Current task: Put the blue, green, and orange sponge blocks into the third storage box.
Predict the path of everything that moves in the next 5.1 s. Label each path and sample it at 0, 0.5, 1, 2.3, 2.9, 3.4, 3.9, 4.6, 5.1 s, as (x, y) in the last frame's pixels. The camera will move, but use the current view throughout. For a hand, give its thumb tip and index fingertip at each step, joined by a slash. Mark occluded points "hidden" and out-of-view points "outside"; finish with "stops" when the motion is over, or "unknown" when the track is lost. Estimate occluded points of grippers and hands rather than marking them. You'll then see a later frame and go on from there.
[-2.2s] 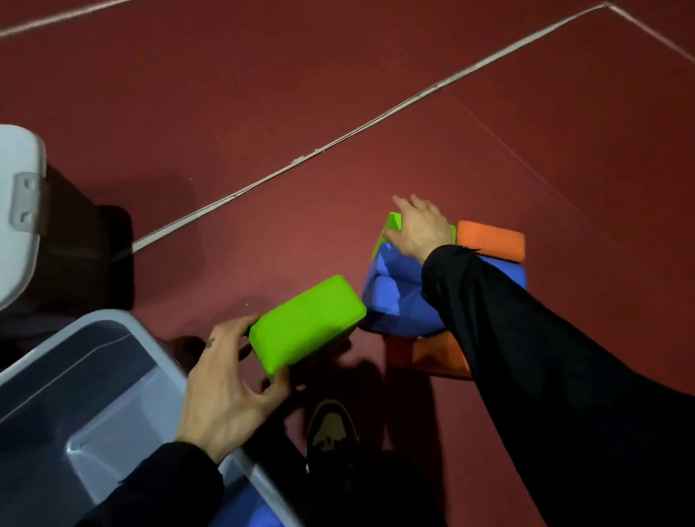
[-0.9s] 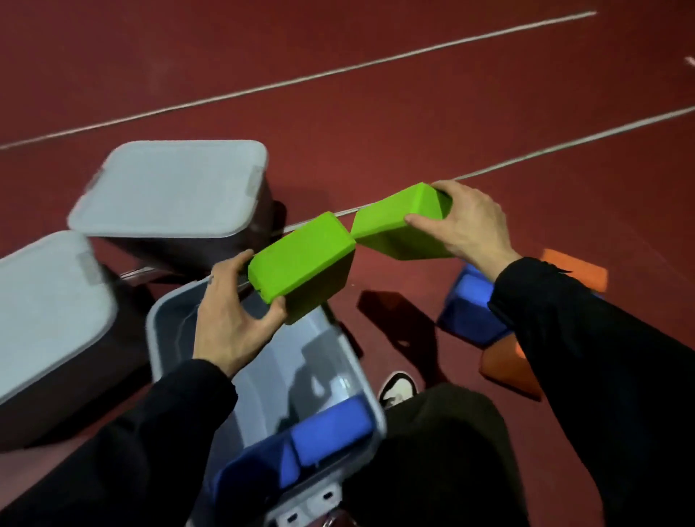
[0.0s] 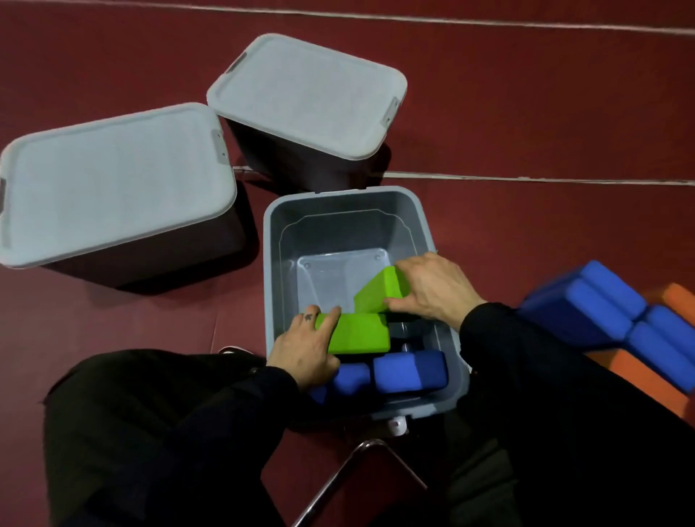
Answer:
green sponge block: (352, 334) (329, 326) (336, 332) (339, 337) (325, 336) (333, 331) (326, 330) stops
green sponge block: (389, 291) (388, 298) (402, 332) (395, 330) (394, 325) (387, 332) (388, 317) stops
orange sponge block: (638, 380) (638, 380) (638, 380) (638, 380) (638, 380) (638, 380) (638, 380) (611, 393) (623, 323)
left hand: (331, 357)/(333, 311) (328, 347)/(318, 306) (345, 351)/(345, 311) (357, 358)/(345, 323) (333, 362)/(339, 321) (358, 337)/(342, 310) (487, 305)/(470, 285) (586, 381)/(580, 342) (592, 347)/(593, 298)
right hand: (382, 302)/(407, 283) (387, 309)/(405, 283) (377, 348)/(386, 316) (394, 345)/(395, 314) (387, 342)/(390, 311) (366, 347)/(374, 311) (482, 273)/(480, 264) (595, 416)/(613, 383) (679, 305)/(690, 304)

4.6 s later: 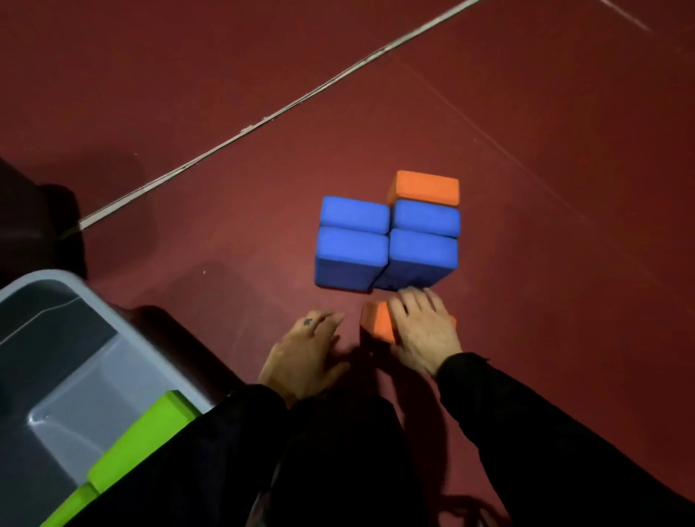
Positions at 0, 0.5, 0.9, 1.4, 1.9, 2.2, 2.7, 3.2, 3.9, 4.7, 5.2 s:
orange sponge block: (400, 324) (337, 306) (329, 299) (309, 286) (2, 406) outside outside (49, 486) (48, 471) stops
orange sponge block: (425, 189) (425, 189) (427, 194) (389, 173) (191, 231) outside outside (125, 403) (122, 397) stops
blue sponge block: (351, 256) (351, 256) (351, 256) (351, 256) (351, 256) (351, 256) (351, 256) (351, 256) (351, 256) (351, 256) (346, 288)
blue sponge block: (420, 258) (420, 258) (420, 258) (420, 258) (420, 258) (420, 258) (420, 258) (420, 258) (420, 258) (423, 264) (418, 287)
left hand: (351, 364)/(339, 311) (332, 330)/(306, 273) (318, 314)/(292, 258) (301, 324)/(267, 264) outside outside outside outside (98, 398)/(78, 344) (339, 295)/(339, 280) (331, 291)/(332, 279)
right hand: (400, 357)/(398, 312) (402, 200)/(412, 188) (392, 196)/(409, 164) (394, 169)/(417, 134) (131, 256)/(167, 153) outside outside (70, 487)/(55, 423) (71, 350)/(85, 338) (422, 302)/(424, 261) (418, 319)/(422, 279)

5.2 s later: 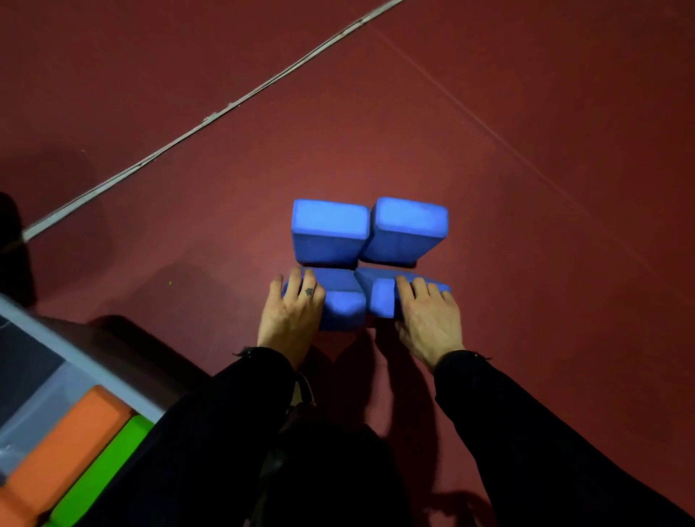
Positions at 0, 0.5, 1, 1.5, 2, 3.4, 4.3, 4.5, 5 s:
blue sponge block: (325, 298) (277, 317) outside outside outside outside stops
blue sponge block: (403, 296) (355, 322) outside outside (34, 402) (27, 410) stops
blue sponge block: (330, 230) (330, 230) (330, 230) (330, 230) (330, 230) (330, 230) (283, 239) (182, 259) outside
blue sponge block: (406, 229) (406, 229) (406, 229) (406, 229) (406, 229) (406, 229) (368, 236) (295, 234) outside
left hand: (306, 307)/(307, 293) (237, 385)/(219, 305) outside outside outside (312, 280)/(304, 247) (262, 280)/(245, 231) (158, 312)/(120, 259) outside
right hand: (403, 331)/(407, 286) (376, 353)/(378, 289) outside outside (24, 452)/outside (395, 261)/(402, 220) (383, 268)/(391, 221) (323, 268)/(325, 211) outside

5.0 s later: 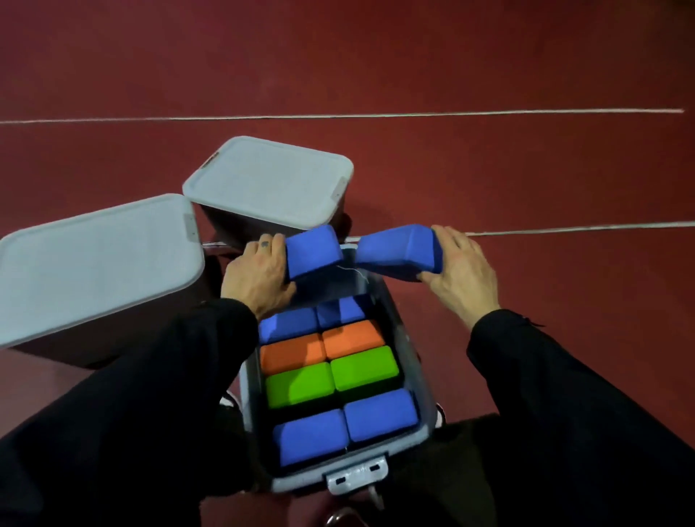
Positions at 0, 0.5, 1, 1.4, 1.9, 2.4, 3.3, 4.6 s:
blue sponge block: (311, 258) (284, 280) (289, 295) (289, 294) (282, 291) stops
blue sponge block: (400, 252) (327, 258) (333, 282) stops
left hand: (291, 287)/(277, 254) (268, 299)/(262, 270) (291, 304)/(275, 283) (301, 305)/(291, 286) (309, 315)/(297, 294) (311, 344)/(301, 318) (312, 430)/(319, 374) (329, 382)/(309, 352)
right hand: (423, 278)/(436, 229) (340, 265)/(331, 230) (332, 295)/(329, 262) (315, 305)/(332, 273) (311, 298)/(321, 278) (330, 329)/(337, 304) (344, 371)/(353, 350) (331, 353)/(339, 329)

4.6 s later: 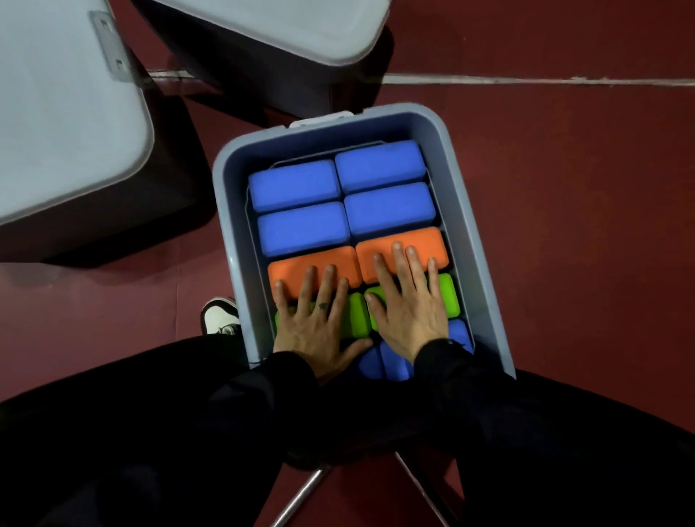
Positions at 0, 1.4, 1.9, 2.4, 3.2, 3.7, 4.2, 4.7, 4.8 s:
left hand: (370, 340)/(338, 286) (366, 386)/(357, 312) (365, 385)/(355, 310) (352, 335)/(329, 290) (344, 330)/(330, 278) (320, 395)/(316, 374) (319, 384)/(314, 372) (358, 416)/(350, 357) (362, 424)/(352, 361)
right hand: (371, 294)/(384, 257) (287, 224)/(289, 181) (291, 237)/(295, 199) (394, 300)/(399, 263) (340, 314)/(336, 293) (385, 353)/(369, 334) (363, 394)/(352, 357) (394, 409)/(405, 346) (383, 410)/(406, 351)

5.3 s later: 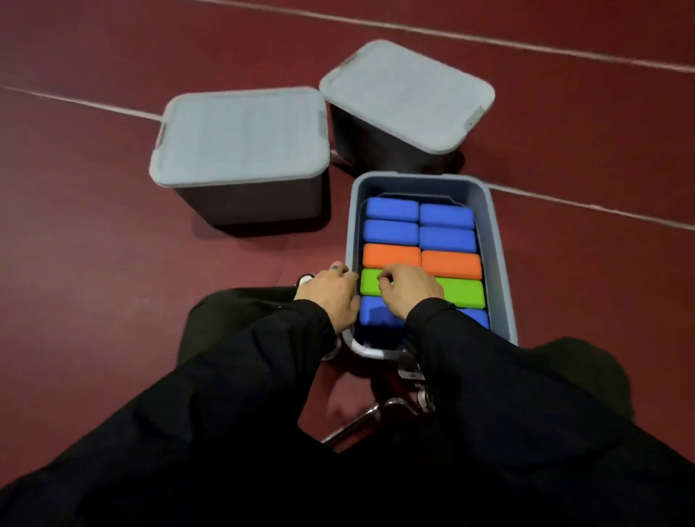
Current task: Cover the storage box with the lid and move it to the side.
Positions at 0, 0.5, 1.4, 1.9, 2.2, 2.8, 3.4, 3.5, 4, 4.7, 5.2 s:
white plastic box lid: hidden outside outside outside outside outside (80, 199) (184, 163) (449, 239) (507, 176) (519, 185)
left hand: (355, 294)/(353, 280) (201, 275)/(213, 267) (175, 524)/(169, 517) (215, 493)/(207, 505) (133, 512)/(120, 516) outside outside (22, 259)/(55, 208) (334, 285)/(334, 303) (365, 279)/(354, 297) (355, 281)/(350, 296)
right hand: (384, 279)/(380, 284) (214, 264)/(207, 263) outside (143, 523)/(140, 498) (138, 504)/(140, 486) (79, 441)/(107, 418) (292, 201)/(327, 203) (370, 191)/(386, 205) (521, 276)/(518, 282) (503, 273)/(509, 281) (499, 303)/(514, 323)

